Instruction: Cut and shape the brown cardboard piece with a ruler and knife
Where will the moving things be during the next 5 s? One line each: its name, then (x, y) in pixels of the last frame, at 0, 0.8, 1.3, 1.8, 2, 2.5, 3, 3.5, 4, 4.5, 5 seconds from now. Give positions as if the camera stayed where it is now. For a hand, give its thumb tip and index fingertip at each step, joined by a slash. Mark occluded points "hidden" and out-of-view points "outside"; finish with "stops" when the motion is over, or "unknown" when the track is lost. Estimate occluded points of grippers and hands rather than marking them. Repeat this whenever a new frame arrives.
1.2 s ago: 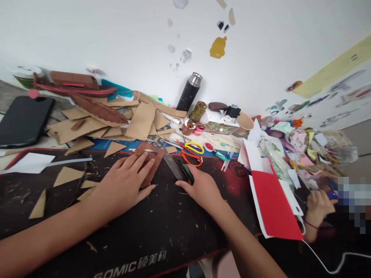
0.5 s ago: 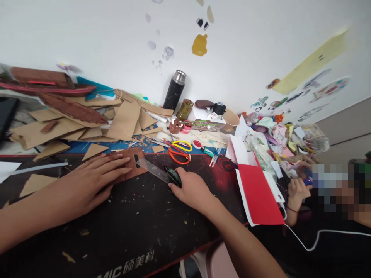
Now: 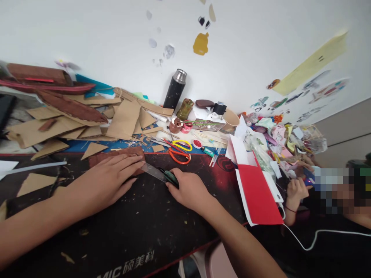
reddish-brown slotted cardboard piece: (120, 163) hidden hidden hidden (118, 168) (115, 171) (112, 171) (116, 173) (125, 178) stops
green-handled utility knife: (164, 176) (162, 176) (163, 174) (159, 177) (156, 177) (149, 180) (144, 182) (142, 173) (150, 175) (145, 174) (143, 174)
right hand: (167, 184)/(169, 175) (162, 185)/(164, 172) (163, 182)/(164, 171) (161, 185)/(164, 176) (160, 186)/(162, 175) (153, 189)/(155, 179) (151, 190)/(152, 183) (151, 176)/(151, 171) (158, 179)/(158, 174) (147, 179)/(149, 173) (144, 179)/(149, 174)

